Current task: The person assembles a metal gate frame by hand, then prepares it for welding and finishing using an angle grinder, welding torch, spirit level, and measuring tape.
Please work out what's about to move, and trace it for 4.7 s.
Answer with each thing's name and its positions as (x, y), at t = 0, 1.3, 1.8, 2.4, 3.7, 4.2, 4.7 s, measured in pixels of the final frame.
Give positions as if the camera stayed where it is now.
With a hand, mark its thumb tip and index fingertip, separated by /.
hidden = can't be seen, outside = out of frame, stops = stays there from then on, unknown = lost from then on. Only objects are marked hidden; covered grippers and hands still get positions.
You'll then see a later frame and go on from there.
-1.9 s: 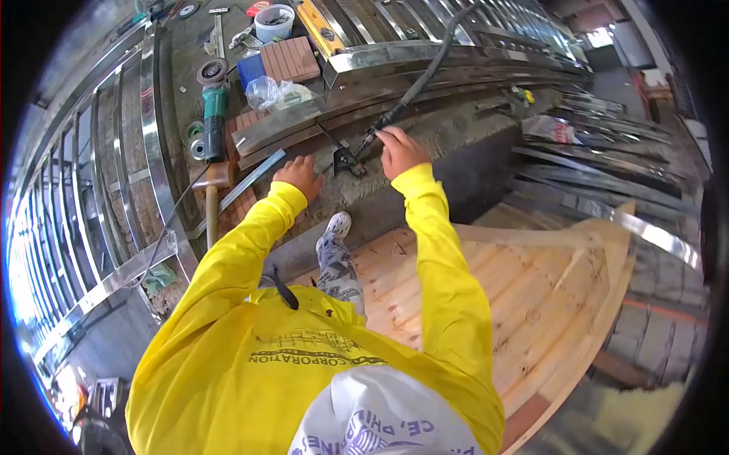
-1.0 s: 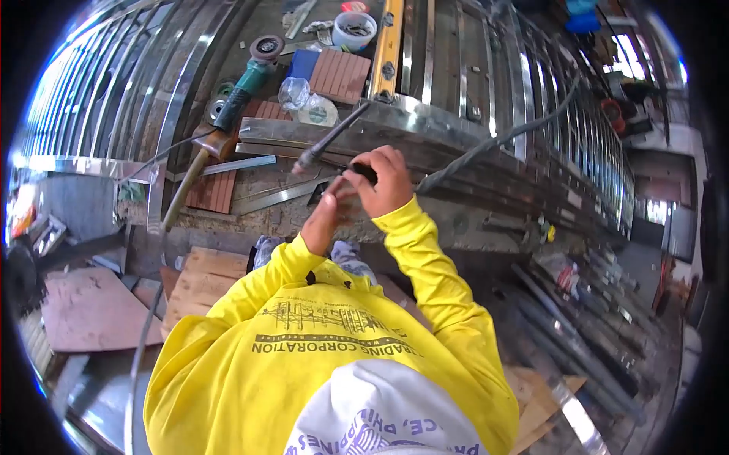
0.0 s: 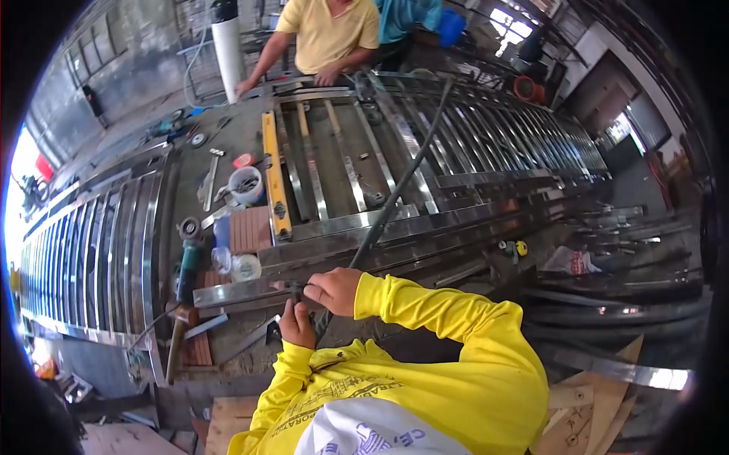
black TIG welding torch: (297, 300) (292, 319) (287, 333) (288, 328) (281, 335) (287, 344) (287, 344)
thin tungsten electrode rod: hidden hidden hidden hidden (248, 275) (239, 272) (237, 299)
long black torch back cap: hidden (292, 274) (269, 292) (290, 288) (297, 319) stops
left hand: (300, 303)/(305, 309) (276, 308)/(290, 308) (268, 324)/(280, 323) (269, 319)/(283, 318) (262, 327)/(278, 329) (199, 286)/(183, 279) (182, 258)/(182, 267)
right hand: (311, 292)/(319, 286) (294, 278)/(292, 270) (272, 290)/(272, 284) (282, 272)/(283, 273) (257, 265)/(257, 272) (251, 272)/(249, 278) (248, 292)/(252, 295)

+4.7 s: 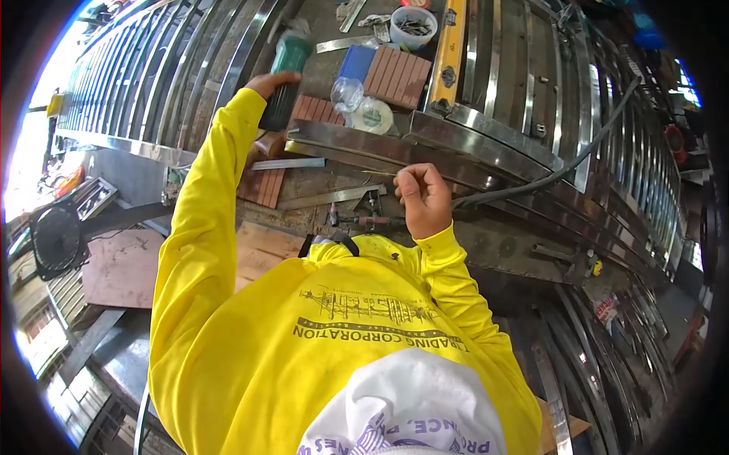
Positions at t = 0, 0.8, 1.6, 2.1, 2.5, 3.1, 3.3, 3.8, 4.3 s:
green angle grinder: (286, 71) (272, 156) (314, 153) (293, 141) (296, 148) (306, 152) (314, 140) (309, 139) (322, 168)
thin tungsten electrode rod: (380, 173) hidden hidden hidden hidden hidden (346, 246) hidden hidden
left hand: (298, 77)/(289, 87) (292, 165)/(295, 176) (343, 170)/(335, 162) (311, 151)/(310, 152) (317, 161)/(318, 160) (332, 164)/(340, 165) (326, 145)/(344, 152) (318, 141)/(337, 152) (336, 175)/(349, 191)
right hand: (404, 174)/(402, 177) (550, 285)/(550, 287) (348, 227)/(346, 230) (323, 219)/(328, 218) (339, 222)/(336, 227) (360, 229)/(360, 234) (355, 246)/(360, 240) (345, 234)/(366, 228) (356, 258)/(374, 247)

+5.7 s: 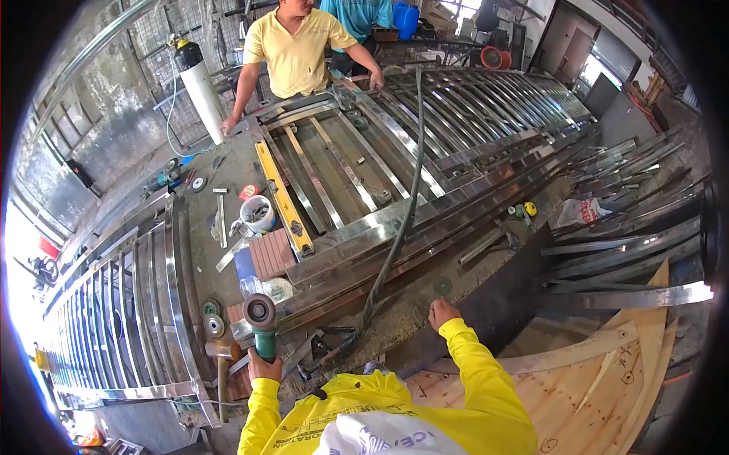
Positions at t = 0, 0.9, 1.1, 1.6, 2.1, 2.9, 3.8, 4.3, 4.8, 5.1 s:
green angle grinder: (264, 339) (271, 374) (268, 367) stops
thin tungsten electrode rod: hidden (332, 321) (317, 331) (307, 342) stops
left hand: (277, 358)/(257, 349) (278, 392)/(260, 372) (271, 386)/(255, 366) (271, 385)/(259, 364) stops
right hand: (432, 311)/(435, 309) (344, 321)/(347, 319) (328, 330)/(331, 329) (314, 341)/(318, 344) (312, 339)/(319, 346) (311, 337)/(318, 345) stops

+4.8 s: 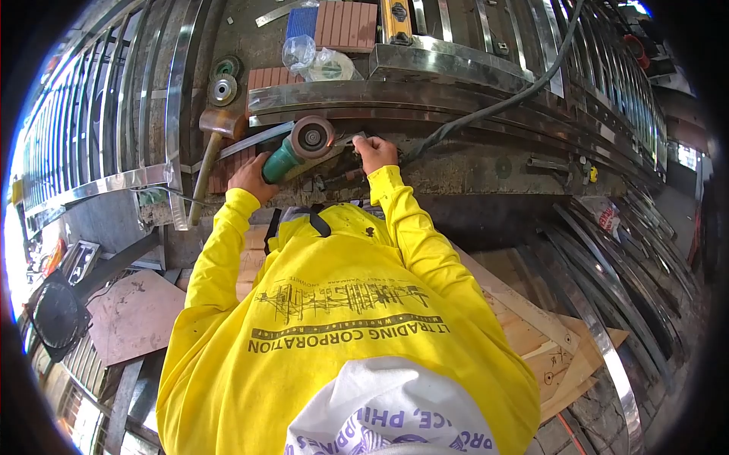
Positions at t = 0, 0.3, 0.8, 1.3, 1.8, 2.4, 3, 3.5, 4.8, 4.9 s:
green angle grinder: (282, 160) (281, 160) (282, 160) (282, 160) (282, 160) (266, 172) (255, 175) (275, 167) stops
thin tungsten electrode rod: (345, 142) (345, 142) (346, 142) (346, 141) (349, 139) hidden hidden (358, 153) (341, 142) (341, 144)
left hand: (275, 186)/(270, 154) (276, 186)/(269, 154) (276, 187)/(269, 154) (276, 185)/(270, 154) (277, 187)/(269, 154) (261, 198)/(253, 164) (251, 203)/(241, 170) (267, 194)/(261, 161) stops
right hand: (356, 138)/(360, 151) (356, 136)/(359, 150) (358, 134)/(361, 150) (357, 132)/(359, 149) (362, 133)/(363, 140) (346, 141)/(345, 141) (331, 133)/(337, 126) (376, 139)/(374, 145) (355, 140)/(355, 144) (354, 141)/(355, 146)

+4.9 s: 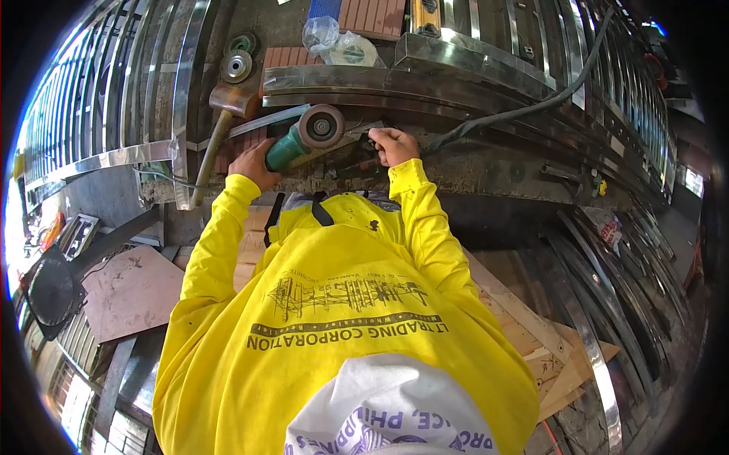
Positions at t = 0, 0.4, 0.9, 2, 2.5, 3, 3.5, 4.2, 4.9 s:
green angle grinder: (288, 148) (289, 147) (290, 147) (290, 147) (272, 115) (243, 30) (257, 37) (278, 37) (268, 1)
thin tungsten electrode rod: (359, 132) (358, 130) (357, 130) (357, 128) (341, 129) (303, 133) (297, 117) (290, 100) (426, 170)
left hand: (279, 177)/(274, 140) (279, 176)/(273, 140) (279, 177)/(273, 139) (279, 176)/(274, 139) (281, 146)/(275, 116) (256, 12)/(264, 28) (284, 44)/(279, 52) (296, 29)/(301, 40) (283, 15)/(254, 13)
right hand: (373, 131)/(373, 136) (371, 129)/(371, 137) (370, 129)/(371, 138) (370, 125)/(371, 136) (408, 158)/(396, 177) (332, 113)/(336, 135) (268, 115)/(270, 130) (319, 92)/(315, 110) (439, 181)/(431, 188)

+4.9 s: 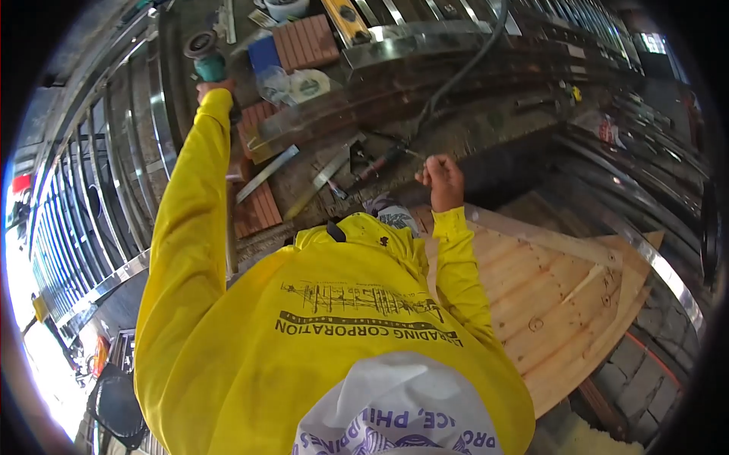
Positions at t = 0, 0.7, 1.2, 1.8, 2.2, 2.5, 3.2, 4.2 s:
black TIG welding torch: (371, 169) (380, 169) (505, 59) (516, 45) (523, 39) (545, 35) (569, 37) (573, 46)
thin tungsten electrode rod: (415, 155) hidden hidden hidden hidden (587, 4) outside (571, 1)
left hand: (231, 81)/(206, 90) (215, 106)/(198, 115) (314, 204)/(314, 206) (528, 60)/(514, 41) (493, 42)/(490, 42) (518, 36)/(509, 32) (549, 45)/(537, 38) (555, 59)/(542, 45)
right hand: (429, 159)/(426, 168) (384, 153)/(386, 149) (494, 44)/(484, 49) (500, 52)/(488, 60) (542, 30)/(536, 35) (606, 23)/(601, 20) (581, 4)/(575, 2) (582, 18)/(573, 4)

